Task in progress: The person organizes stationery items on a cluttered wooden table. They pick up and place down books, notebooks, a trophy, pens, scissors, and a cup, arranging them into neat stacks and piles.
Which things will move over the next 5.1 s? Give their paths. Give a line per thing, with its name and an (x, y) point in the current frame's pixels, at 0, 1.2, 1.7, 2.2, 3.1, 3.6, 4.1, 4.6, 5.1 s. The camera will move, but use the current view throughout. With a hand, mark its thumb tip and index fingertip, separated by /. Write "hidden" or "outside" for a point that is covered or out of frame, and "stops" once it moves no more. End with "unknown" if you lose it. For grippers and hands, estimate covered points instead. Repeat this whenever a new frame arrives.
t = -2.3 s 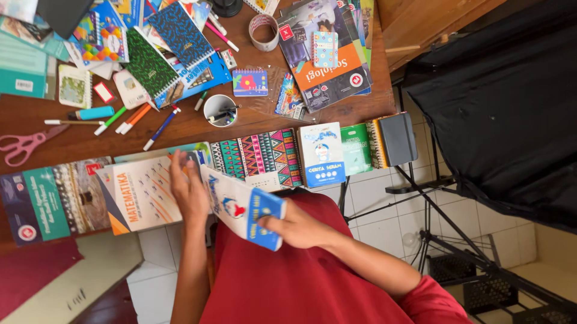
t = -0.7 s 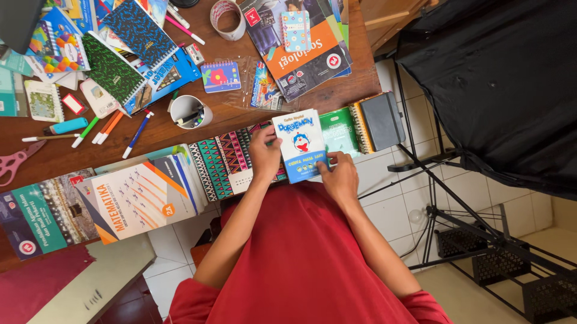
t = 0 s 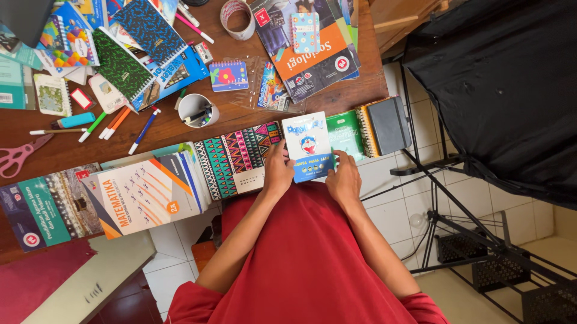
white and blue Dorami comic book: hidden hidden outside outside outside outside (49, 179) (58, 239) (14, 288)
left hand: (293, 162)/(286, 140) (114, 197)/(108, 190) (47, 178)/(48, 173) outside outside outside (46, 189)/(49, 175) (82, 215)/(36, 186) (36, 283)/outside
right hand: (330, 172)/(336, 152) (130, 210)/(122, 195) (117, 199)/(117, 181) (114, 192)/(111, 176) (121, 166)/(120, 151) (91, 162)/(99, 146) (100, 182)/(102, 175) (115, 233)/(108, 220) (109, 260)/(88, 245)

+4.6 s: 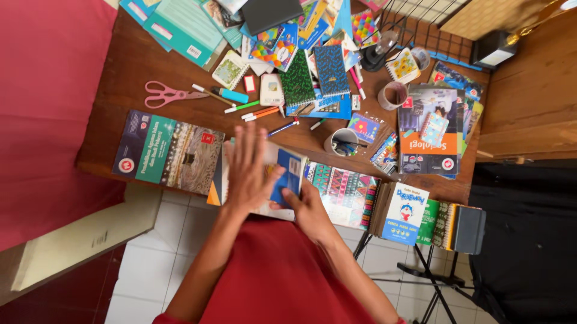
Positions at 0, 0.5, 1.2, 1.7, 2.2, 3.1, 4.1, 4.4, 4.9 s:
white and blue Dorami comic book: (273, 178) (250, 201) (165, 240) (138, 214) (149, 175) (49, 216) (91, 211) (97, 218) (101, 215)
left hand: (283, 167)/(260, 128) (256, 205)/(226, 167) (186, 220)/(157, 194) (142, 213)/(106, 195) (102, 202)/(82, 194) (50, 208)/(96, 170) (86, 211)/(124, 180) (84, 204)/(126, 175) (91, 197)/(138, 171)
right hand: (284, 194)/(279, 181) (272, 215)/(267, 194) (200, 250)/(188, 238) (188, 224)/(178, 213) (180, 194)/(177, 181) (80, 269)/(55, 235) (91, 225)/(73, 194) (125, 151)/(134, 126) (116, 182)/(107, 155)

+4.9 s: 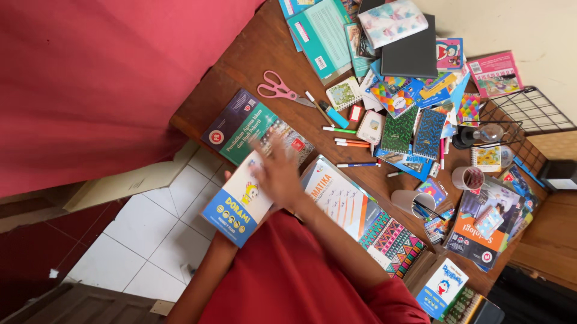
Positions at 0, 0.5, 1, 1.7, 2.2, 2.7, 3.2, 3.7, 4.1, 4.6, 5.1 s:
white and blue Dorami comic book: (242, 199) (240, 191) (255, 178) (258, 174) (248, 186) (255, 194) (254, 193) (262, 176) (282, 185) (287, 186) (296, 180)
left hand: (227, 174)/(265, 163) (228, 171)/(260, 152) (220, 178)/(254, 155) (237, 151)/(287, 144) (237, 158)/(268, 149) (240, 166)/(283, 161) (245, 167)/(283, 164) (249, 160)/(281, 144) (279, 173)/(283, 144) (302, 166)/(290, 127) (301, 180)/(298, 147)
right hand: (251, 169)/(253, 140) (225, 195)/(227, 158) (210, 222)/(206, 178) (219, 211)/(218, 168) (248, 195)/(258, 154) (309, 145)/(321, 130) (283, 153)/(298, 138) (238, 175)/(241, 142) (298, 161)/(274, 156) (302, 161)/(277, 155) (308, 162)/(288, 150)

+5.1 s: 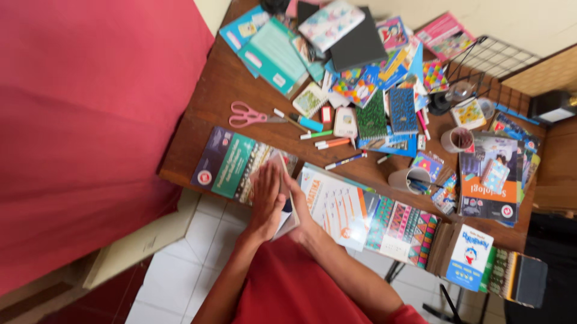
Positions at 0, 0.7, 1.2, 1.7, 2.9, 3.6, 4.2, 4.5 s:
white and blue Dorami comic book: (283, 198) (282, 196) (287, 200) (303, 204) (294, 200) (343, 243) (447, 277) (484, 287)
left hand: (285, 196)/(275, 166) (288, 170)/(270, 147) (293, 167)/(275, 138) (314, 196)/(310, 153) (269, 180)/(294, 165) (336, 211)/(336, 209) (426, 282)/(426, 278) (455, 289)/(455, 284)
right hand: (289, 177)/(268, 172) (295, 176)/(276, 174) (307, 177)/(283, 177) (319, 178)/(291, 179) (301, 220)/(298, 184) (353, 241)/(353, 219) (463, 288)/(464, 277) (496, 295)/(504, 291)

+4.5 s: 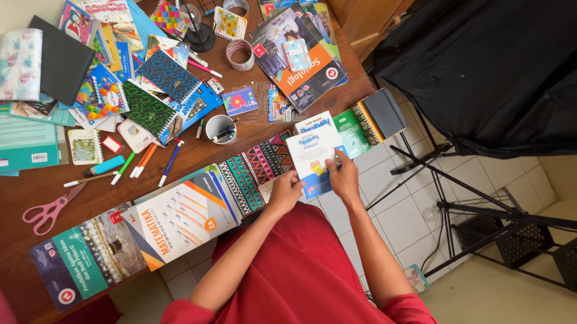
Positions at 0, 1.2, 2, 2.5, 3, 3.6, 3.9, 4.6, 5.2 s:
white and blue Dorami comic book: (320, 161) (321, 142) (358, 128) (333, 149) (322, 143) stops
left hand: (303, 183)/(302, 179) (320, 173)/(305, 154) (316, 173)/(301, 153) (313, 172)/(299, 154) (314, 172)/(300, 147) (267, 183)/(261, 171) (206, 205)/(202, 193) (131, 229)/(128, 219) (95, 226)/(95, 217)
right hand: (328, 161)/(335, 149) (333, 144)/(340, 130) (361, 141)/(364, 140) (336, 152)/(350, 140) (325, 145)/(336, 127) (301, 144)/(299, 138) (233, 175)/(228, 172) (145, 211)/(142, 208) (114, 144)/(118, 135)

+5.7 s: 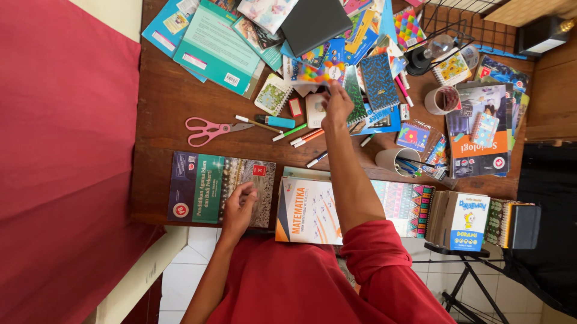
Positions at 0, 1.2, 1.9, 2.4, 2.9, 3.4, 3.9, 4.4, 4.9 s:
multicolored diamond-pattern spiral notepad: (322, 72) (336, 204) (331, 218) (301, 214) (231, 205) (160, 115) (160, 124) stops
pink scissors: (214, 130) (214, 130) (214, 130) (214, 130) (214, 130) (214, 130) (215, 131) (254, 137) (262, 133)
left hand: (254, 194)/(253, 184) (366, 235)/(346, 194) (313, 218)/(341, 199) (284, 217)/(317, 198) (233, 202)/(229, 197) (183, 131)/(131, 119) (222, 142)/(211, 119) (256, 143)/(259, 136) (305, 114)/(307, 103)
right hand: (332, 83)/(332, 81) (351, 218)/(345, 208) (364, 286)/(366, 241) (356, 264)/(361, 223) (308, 255)/(302, 242) (292, 229)/(291, 216) (291, 225)/(292, 214) (308, 217)/(308, 207) (332, 211)/(331, 201)

